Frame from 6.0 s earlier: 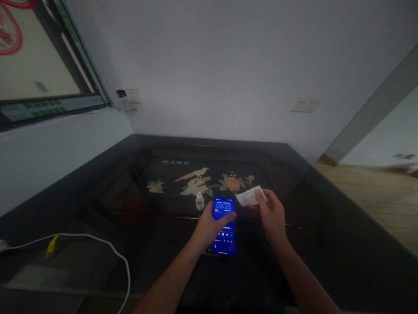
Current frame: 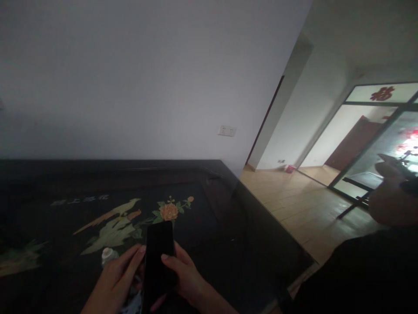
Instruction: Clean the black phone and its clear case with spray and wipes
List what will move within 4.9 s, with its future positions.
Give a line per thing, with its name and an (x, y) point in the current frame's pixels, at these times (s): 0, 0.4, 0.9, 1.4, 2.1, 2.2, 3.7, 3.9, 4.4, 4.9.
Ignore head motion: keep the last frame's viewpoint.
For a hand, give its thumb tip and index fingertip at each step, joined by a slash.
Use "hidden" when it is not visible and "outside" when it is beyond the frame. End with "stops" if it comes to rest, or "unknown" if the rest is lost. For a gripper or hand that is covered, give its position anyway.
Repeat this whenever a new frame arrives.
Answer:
right hand: (164, 257)/(157, 244) (163, 254)/(159, 241) (160, 262)/(160, 244) (158, 264)/(159, 246) (173, 246)/(148, 261) (176, 244)/(150, 258) (176, 243)/(153, 256) unknown

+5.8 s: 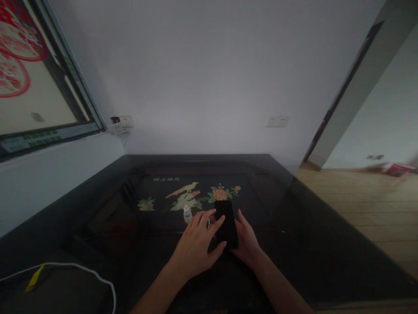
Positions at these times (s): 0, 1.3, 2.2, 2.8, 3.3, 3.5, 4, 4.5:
left hand: (222, 243)/(226, 218) (214, 228)/(217, 209) (218, 227)/(213, 204) (222, 237)/(224, 212) (225, 242)/(231, 221) (221, 239)/(227, 219) (219, 235)/(224, 215) (218, 232)/(221, 210)

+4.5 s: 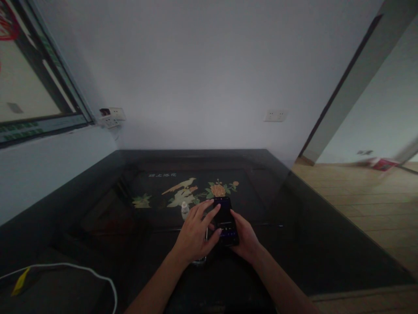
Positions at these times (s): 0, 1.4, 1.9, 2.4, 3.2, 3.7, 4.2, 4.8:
left hand: (218, 228)/(221, 206) (210, 216)/(210, 201) (207, 216)/(208, 198) (213, 225)/(210, 198) (213, 227)/(210, 199) (213, 227)/(211, 201) (214, 223)/(213, 203) (214, 221)/(218, 211)

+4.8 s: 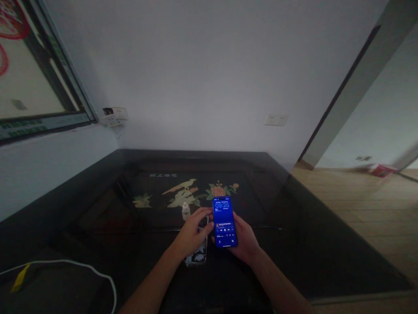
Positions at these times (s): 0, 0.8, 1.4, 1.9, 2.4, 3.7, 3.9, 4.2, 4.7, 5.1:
left hand: (214, 222)/(218, 213) (214, 222)/(217, 212) (210, 216)/(215, 210) (207, 214)/(213, 208) (220, 235)/(222, 215) (231, 230)/(228, 207) (225, 226)/(222, 202) (223, 226)/(219, 203) (197, 217)/(207, 224) (214, 212)/(215, 210)

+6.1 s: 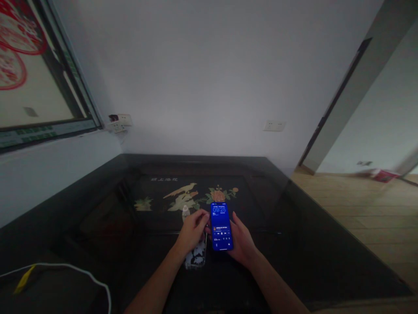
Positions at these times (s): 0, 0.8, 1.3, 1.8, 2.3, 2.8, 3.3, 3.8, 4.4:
black smartphone: (221, 226) (221, 227) (221, 226) (225, 224) (233, 219) (225, 225) (218, 228) (219, 228) (214, 230)
left hand: (211, 215)/(211, 221) (212, 215)/(211, 225) (211, 214)/(211, 225) (210, 214)/(210, 226) (208, 212)/(210, 222) (211, 214)/(213, 222) (224, 230)/(215, 208) (215, 217)/(216, 220) (220, 224)/(214, 212)
right hand: (230, 212)/(213, 214) (228, 213)/(213, 215) (227, 215)/(213, 216) (230, 214)/(216, 216) (239, 211)/(228, 207) (229, 214)/(216, 215) (227, 215)/(211, 215) (225, 216)/(212, 217) (227, 210)/(207, 214)

